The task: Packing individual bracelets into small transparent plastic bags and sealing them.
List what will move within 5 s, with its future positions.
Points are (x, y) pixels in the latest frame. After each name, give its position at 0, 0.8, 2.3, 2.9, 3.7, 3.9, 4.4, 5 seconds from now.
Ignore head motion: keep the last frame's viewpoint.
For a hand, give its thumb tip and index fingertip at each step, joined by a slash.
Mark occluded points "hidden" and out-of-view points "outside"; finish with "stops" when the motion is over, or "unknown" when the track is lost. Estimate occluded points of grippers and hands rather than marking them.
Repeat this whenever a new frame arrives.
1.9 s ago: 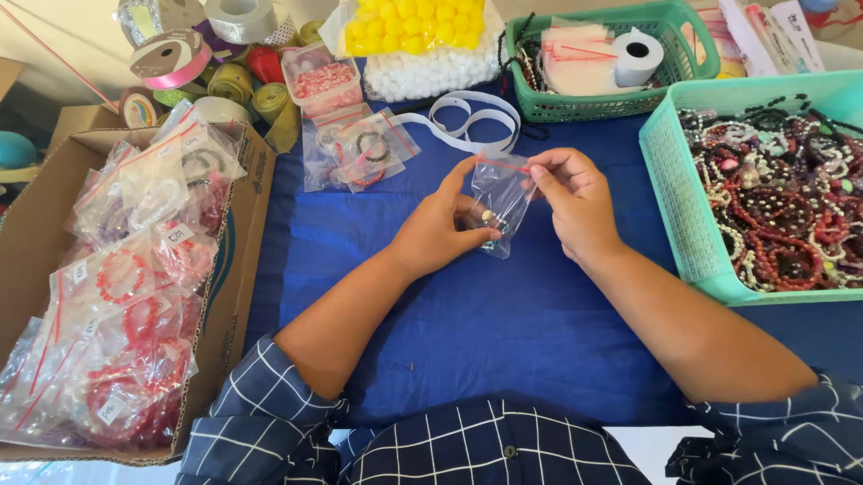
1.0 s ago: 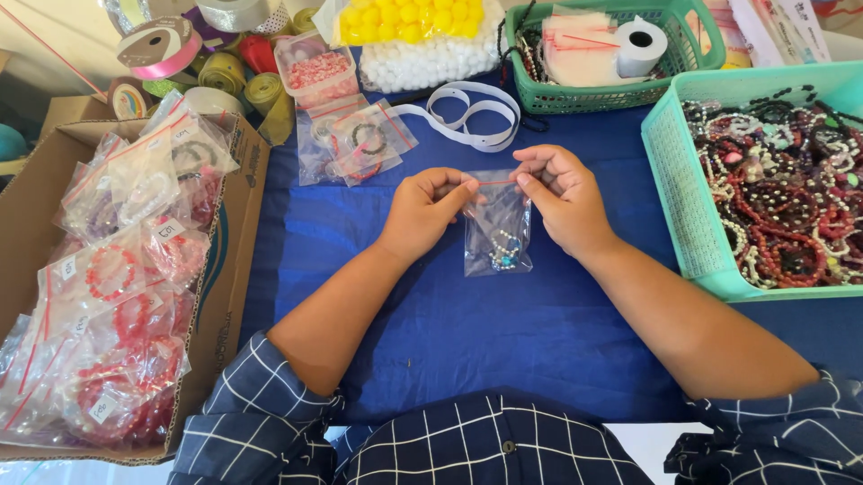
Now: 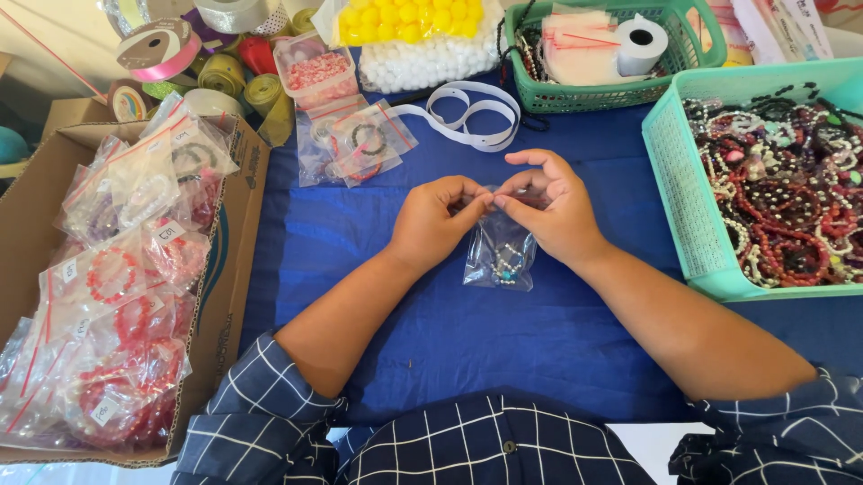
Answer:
clear zip bag with turquoise and white bead bracelet: (499, 241) (489, 225) (453, 179) (367, 134) (367, 143) stops
left hand: (488, 201)/(487, 201) (470, 188)/(470, 187) (455, 173)/(443, 141) (358, 142)/(313, 81) (457, 190)/(476, 159) (450, 191)/(464, 158) (446, 199)/(461, 165) (448, 201)/(463, 167)
right hand: (503, 201)/(509, 161) (514, 186)/(529, 144) (534, 172)/(548, 155) (530, 172)/(544, 154) (533, 163)/(544, 141) (535, 130)/(545, 105) (615, 53)/(605, 36) (590, 59)/(595, 40)

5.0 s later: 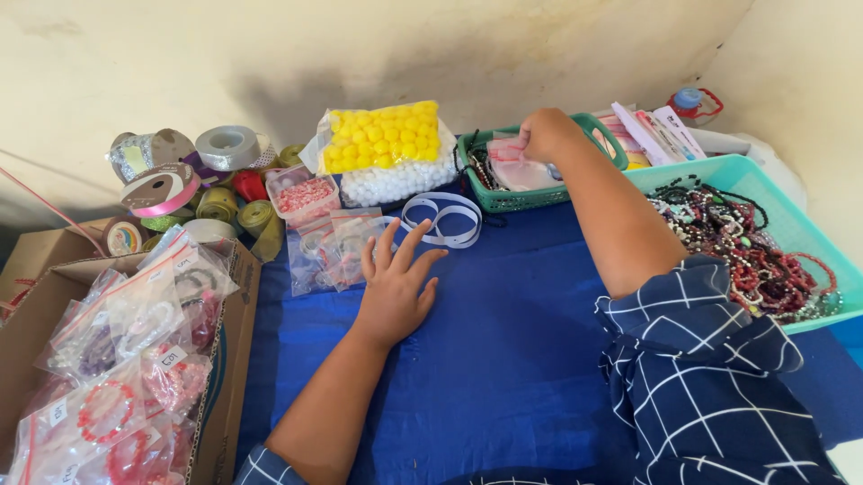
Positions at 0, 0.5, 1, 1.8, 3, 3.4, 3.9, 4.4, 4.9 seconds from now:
clear zip bag with red seal: (518, 159) (530, 149) (491, 194) (472, 251) (450, 257) (458, 264) (451, 260) (455, 257) (460, 263)
left hand: (432, 283)/(442, 254) (431, 283)/(439, 256) (440, 272)/(440, 250) (457, 276)/(459, 275) (465, 281)/(463, 276) (447, 269)/(416, 227) (427, 255)/(405, 230) (427, 255)/(422, 246) (436, 259)/(426, 248)
right hand: (525, 160)/(525, 147) (547, 142)/(536, 141) (496, 223)/(493, 211) (465, 280)/(464, 275) (479, 273)/(464, 267) (481, 267)/(470, 263) (479, 272)/(471, 246) (486, 258)/(486, 256) (494, 245)/(487, 241)

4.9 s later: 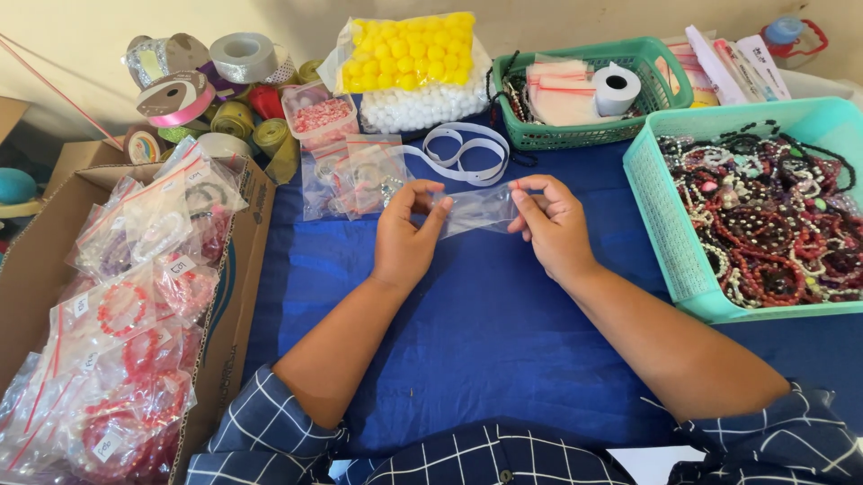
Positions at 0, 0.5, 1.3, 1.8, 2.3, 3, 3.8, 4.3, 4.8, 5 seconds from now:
clear zip bag with red seal: (476, 210) (472, 229) (472, 231) (476, 233) (478, 226) stops
dark multicolored bead bracelet: hidden hidden hidden hidden hidden (799, 173) (834, 160) (855, 129) (645, 158) (566, 194)
left hand: (450, 204)/(441, 191) (491, 259)/(479, 189) (491, 253)/(483, 195) (488, 256)/(478, 194) stops
right hand: (517, 194)/(510, 190) (490, 230)/(484, 204) (486, 229)/(483, 211) (494, 225)/(508, 226) (597, 193)/(610, 183) (769, 188)/(805, 191) outside/(851, 144) outside (655, 172)/(664, 152) (579, 198)/(577, 188)

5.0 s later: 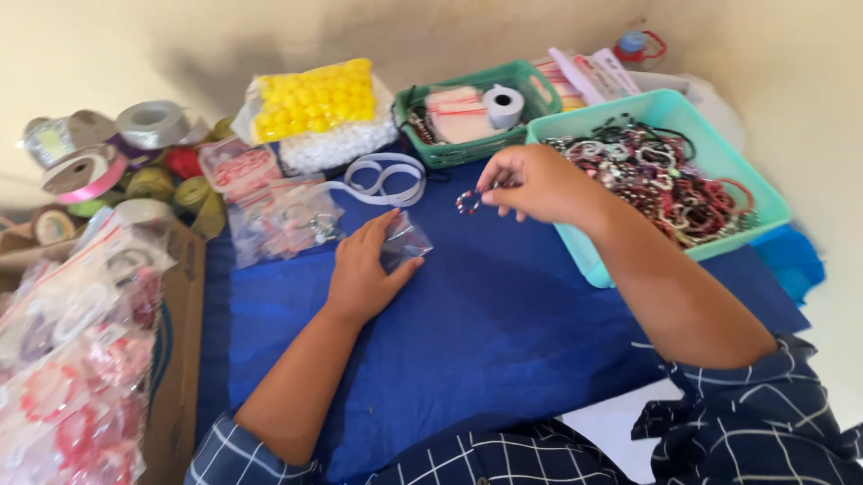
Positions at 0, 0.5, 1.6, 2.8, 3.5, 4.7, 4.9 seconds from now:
clear zip bag with red seal: (405, 241) (388, 242) (409, 271) (418, 260) (414, 256) (406, 256) (401, 255)
dark multicolored bead bracelet: (476, 198) (414, 235) (415, 258) (430, 270) (426, 269) (417, 269) (410, 268)
left hand: (417, 263)/(394, 210) (412, 260)/(390, 210) (405, 244)/(404, 231) (413, 248)/(417, 238) (390, 231)/(396, 231) (386, 229)/(389, 231) (378, 228)/(383, 230)
right hand: (487, 200)/(484, 191) (428, 217)/(422, 215) (421, 223)/(423, 217) (421, 223)/(422, 223) (420, 228)/(420, 191) (423, 223)/(430, 179) (426, 221)/(433, 178)

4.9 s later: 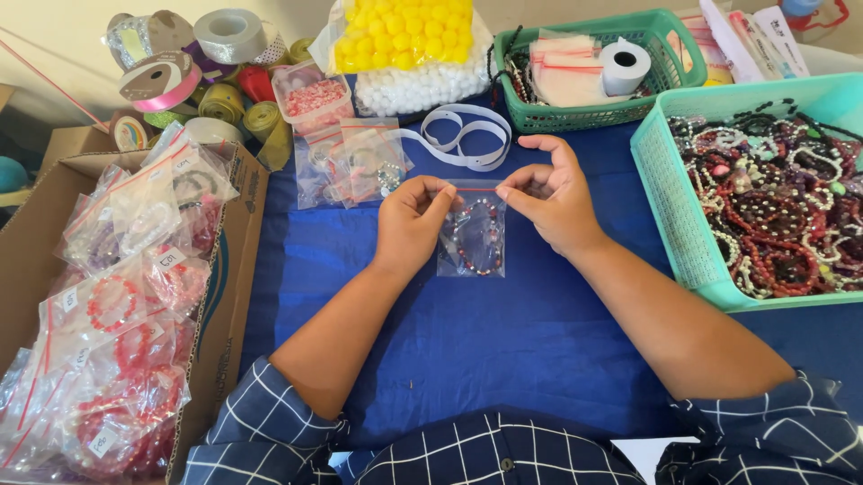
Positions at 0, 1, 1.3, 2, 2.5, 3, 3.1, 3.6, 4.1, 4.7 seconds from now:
clear zip bag with red seal: (472, 229) (432, 167) (375, 155) (373, 171) stops
dark multicolored bead bracelet: (476, 241) (432, 186) (371, 172) (371, 177) stops
left hand: (449, 190)/(453, 192) (433, 184)/(417, 148) (382, 166)/(358, 125) (409, 183)/(409, 150) (453, 221)/(466, 192) (452, 219)/(461, 191) (451, 220)/(460, 192) (450, 220)/(459, 193) (450, 219)/(459, 191) (456, 213)/(466, 193)
right hand: (504, 192)/(522, 142) (523, 171)/(530, 161) (517, 172)/(524, 162) (515, 177)/(521, 164) (509, 208)/(512, 183) (591, 85)/(582, 72) (590, 84)/(578, 70) (583, 97)/(582, 78) (591, 91)/(593, 77) (566, 98)/(572, 94)

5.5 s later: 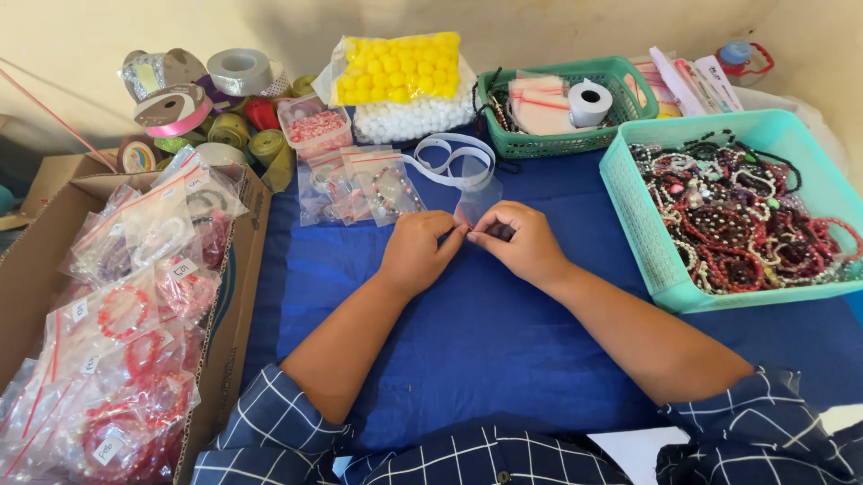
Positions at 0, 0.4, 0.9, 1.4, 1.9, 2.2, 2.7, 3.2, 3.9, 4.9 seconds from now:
clear zip bag with red seal: (477, 201) (477, 194) (482, 200) (479, 193) (468, 215) (468, 208) (463, 201) (472, 227) stops
left hand: (465, 230)/(458, 231) (467, 233)/(460, 233) (462, 233)/(457, 234) (460, 225)/(455, 229) (445, 207)/(423, 162) (439, 201)/(428, 174) (433, 198)/(414, 167) (492, 255)/(468, 183) (482, 248)/(483, 192) (483, 248)/(474, 190)
right hand: (471, 238)/(479, 233) (478, 231)/(484, 228) (496, 216)/(500, 215) (503, 225)/(486, 224) (510, 210)/(499, 215) (514, 200)/(499, 201) (501, 211)/(498, 210) (487, 232)/(483, 225) (492, 257)/(490, 239) (670, 239)/(683, 234)

